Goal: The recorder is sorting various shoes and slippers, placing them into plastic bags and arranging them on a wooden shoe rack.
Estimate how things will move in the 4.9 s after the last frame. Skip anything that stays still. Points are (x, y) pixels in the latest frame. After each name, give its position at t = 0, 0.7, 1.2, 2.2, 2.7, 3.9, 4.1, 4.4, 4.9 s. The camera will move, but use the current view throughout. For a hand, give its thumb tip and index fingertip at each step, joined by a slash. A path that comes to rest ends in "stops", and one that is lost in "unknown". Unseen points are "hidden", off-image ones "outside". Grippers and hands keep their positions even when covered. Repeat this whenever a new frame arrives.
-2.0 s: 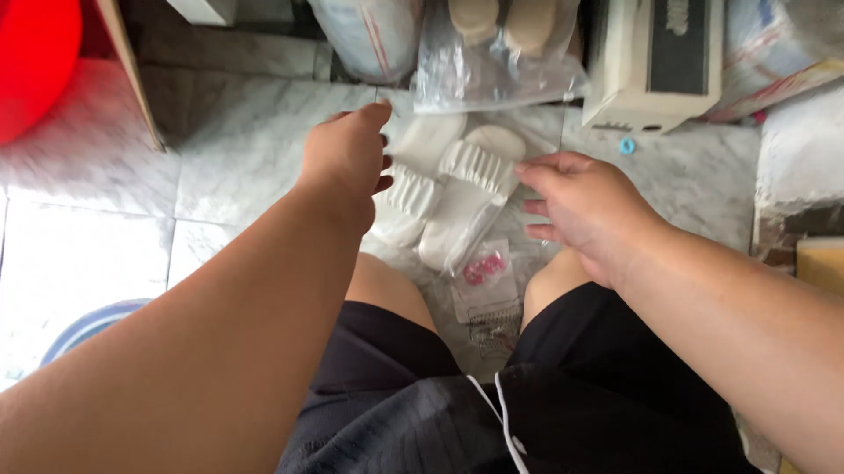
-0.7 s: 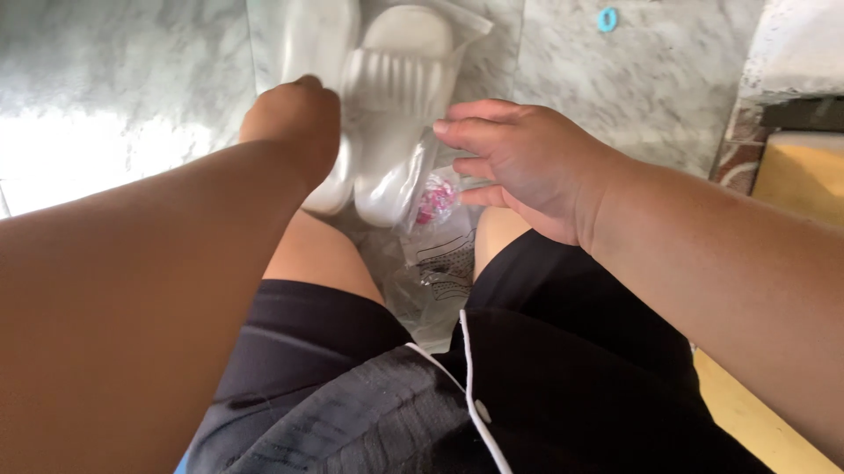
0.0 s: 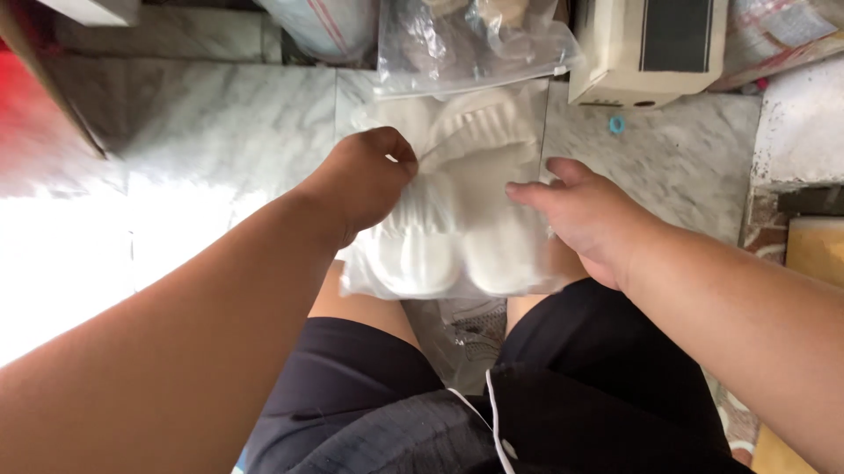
white slippers in clear bag: (455, 198) (562, 150) (603, 102) outside outside stops
left hand: (411, 168)/(415, 171) (445, 149)/(445, 158) (474, 142)/(479, 134) (494, 71)/(496, 67) (501, 76)/(500, 74) (355, 71)/(380, 81) (321, 35)/(350, 49) outside/(348, 17) (370, 44)/(396, 57)
right hand: (510, 189)/(543, 168) (599, 158)/(571, 167) (632, 137)/(604, 134) (666, 57)/(644, 71) (627, 81)/(608, 97) (413, 70)/(401, 93) (382, 28)/(370, 57) outside/(372, 28) (464, 34)/(444, 61)

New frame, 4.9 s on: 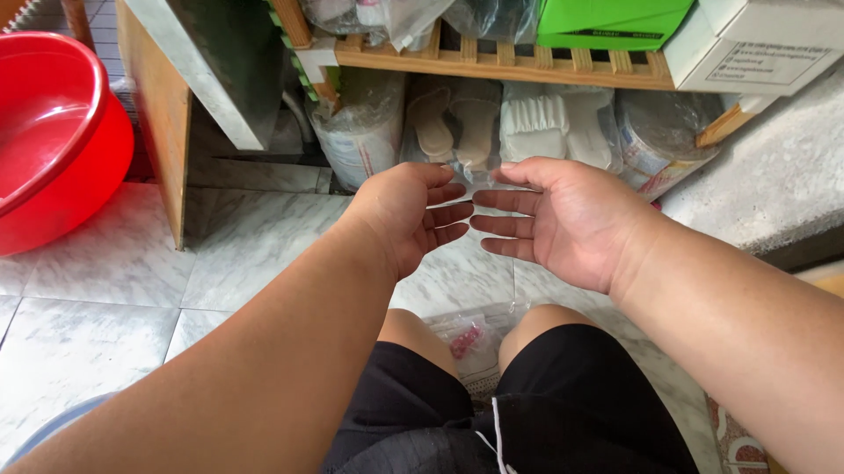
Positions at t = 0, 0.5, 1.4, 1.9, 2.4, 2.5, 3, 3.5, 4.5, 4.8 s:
beige lace-up clogs in clear bag: hidden hidden outside outside outside outside outside (405, 56) (440, 115) (453, 127)
left hand: (444, 168)/(454, 176) (440, 184)/(446, 191) outside outside outside outside outside outside outside outside
right hand: (510, 166)/(493, 179) (503, 202)/(485, 212) outside outside outside outside (484, 42)/(455, 49) (495, 181)/(477, 173) (541, 207)/(517, 187) (551, 215)/(526, 196)

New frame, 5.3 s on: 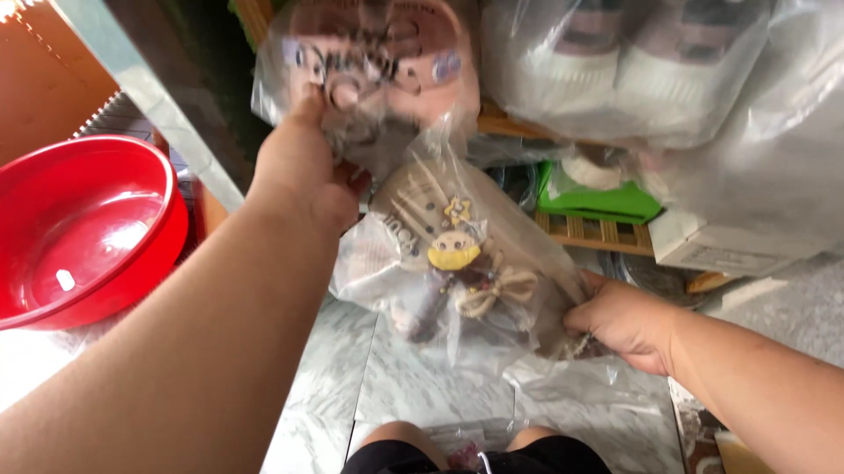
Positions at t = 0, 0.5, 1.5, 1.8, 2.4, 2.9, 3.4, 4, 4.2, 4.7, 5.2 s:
beige lace-up clogs in clear bag: (462, 263) (487, 287) (463, 304) (453, 303) (432, 249) (416, 168) (420, 126) (401, 113) (396, 92) (379, 74) (364, 78)
pink slippers in Thank You bag: (372, 72) (371, 124) (320, 350) (338, 357) (314, 388) stops
left hand: (308, 83)/(336, 104) (302, 151)/(324, 135) (274, 347)/(281, 341) (304, 341)/(304, 343) (349, 263)/(406, 294) (342, 181)/(359, 179) (337, 142)/(356, 128) (306, 139)/(313, 126) (294, 116)/(324, 127) (273, 139)/(321, 128) (272, 144)/(305, 138)
right hand: (562, 323)/(541, 288) (562, 333)/(549, 300) (513, 305)/(495, 317) (503, 304)/(484, 315) (504, 262)/(469, 274) (491, 193)/(473, 187) (479, 167)/(464, 161) (468, 165)/(448, 181) (449, 136)/(429, 168) (441, 81)/(403, 127) (418, 116)/(380, 144)

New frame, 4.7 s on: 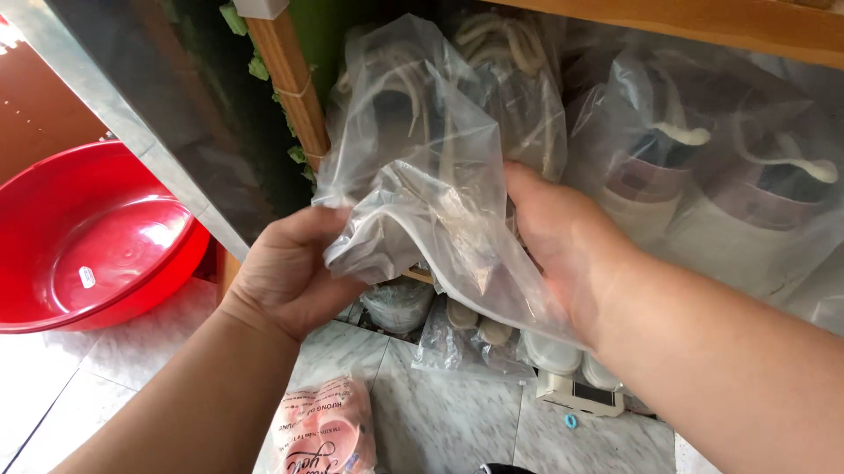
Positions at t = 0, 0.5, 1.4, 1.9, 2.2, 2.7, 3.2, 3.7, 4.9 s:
beige lace-up clogs in clear bag: (442, 151) (426, 150) (422, 155) (419, 158) (406, 169) (404, 168) (411, 177) (422, 161) hidden
left hand: (335, 195)/(377, 184) (330, 194)/(359, 187) (317, 167)/(341, 168) (317, 177)/(331, 176) (338, 196)/(333, 185) (339, 191)/(330, 187) (340, 167)/(334, 182) (294, 201)/(356, 224) (286, 416)/(272, 425)
right hand: (497, 161)/(453, 194) (470, 188)/(429, 206) (426, 184)/(424, 243) (455, 175)/(522, 228) (474, 167)/(512, 70) (473, 154)/(470, 60) (494, 133)/(472, 54) (516, 205)/(529, 149) (398, 429)/(391, 409)

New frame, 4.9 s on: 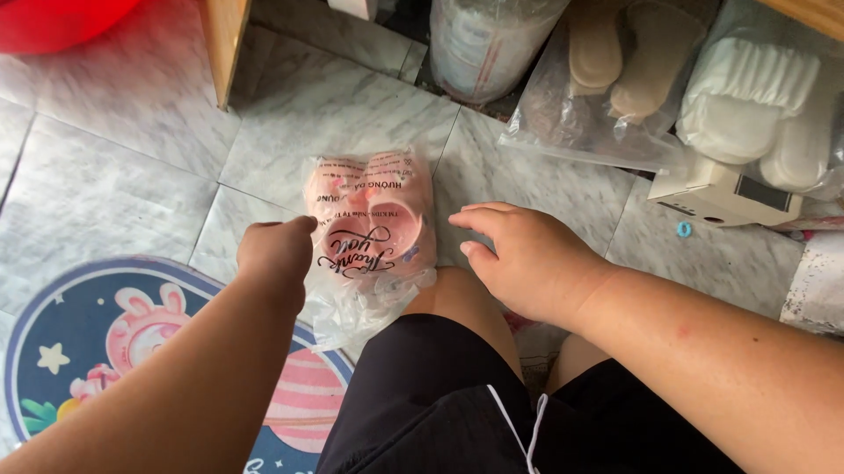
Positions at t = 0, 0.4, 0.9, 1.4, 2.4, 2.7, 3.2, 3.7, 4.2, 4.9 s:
pink slippers in Thank You bag: (369, 234) (368, 243) (364, 241) (405, 196) (709, 89) (807, 104) (823, 77) (735, 193) (668, 217) (634, 179)
left hand: (309, 216)/(292, 225) (349, 252)/(324, 279) (334, 251)/(312, 272) (365, 184)/(369, 194) (567, 95)/(573, 112) (555, 14)/(650, 139) (641, 7)/(633, 50) (588, 68)/(607, 99) (545, 137)/(526, 166) (536, 168)/(530, 179)
right hand: (470, 246)/(457, 220) (467, 254)/(454, 231) (479, 257)/(468, 231) (494, 198)/(493, 218) outside/(766, 7) outside outside/(764, 86) (769, 153)/(661, 171) (703, 203)/(637, 198) (660, 191)/(620, 191)

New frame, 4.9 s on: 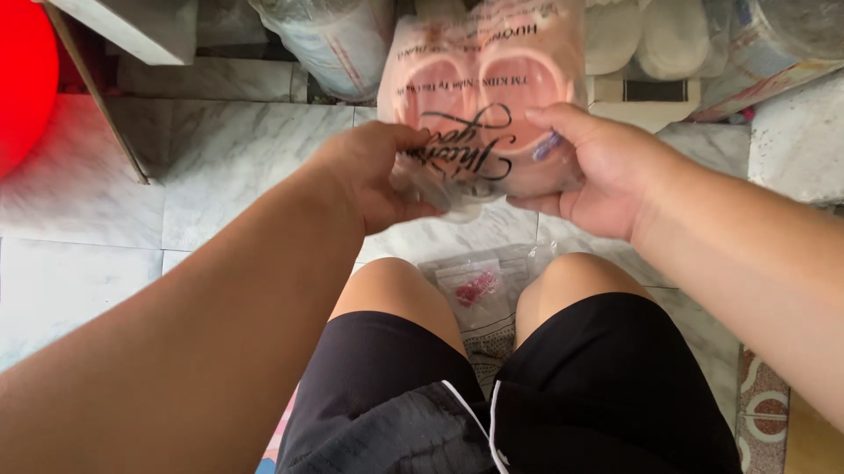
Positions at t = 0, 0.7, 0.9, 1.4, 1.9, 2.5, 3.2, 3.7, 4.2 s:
pink slippers in Thank You bag: (481, 108) (490, 59) (481, 60) (483, 46) outside stops
left hand: (422, 134)/(431, 146) (417, 55)/(419, 65) (424, 55)/(426, 65) (415, 36)/(415, 46) (368, 6)/(371, 14) (327, 6)/(336, 11) (257, 21)/(300, 40) outside unknown
right hand: (535, 110)/(512, 125) (559, 49)/(539, 57) (552, 41)/(538, 37) (575, 64)/(552, 70) (566, 69)/(544, 83) (554, 56)/(535, 67) (580, 94)/(573, 117) unknown

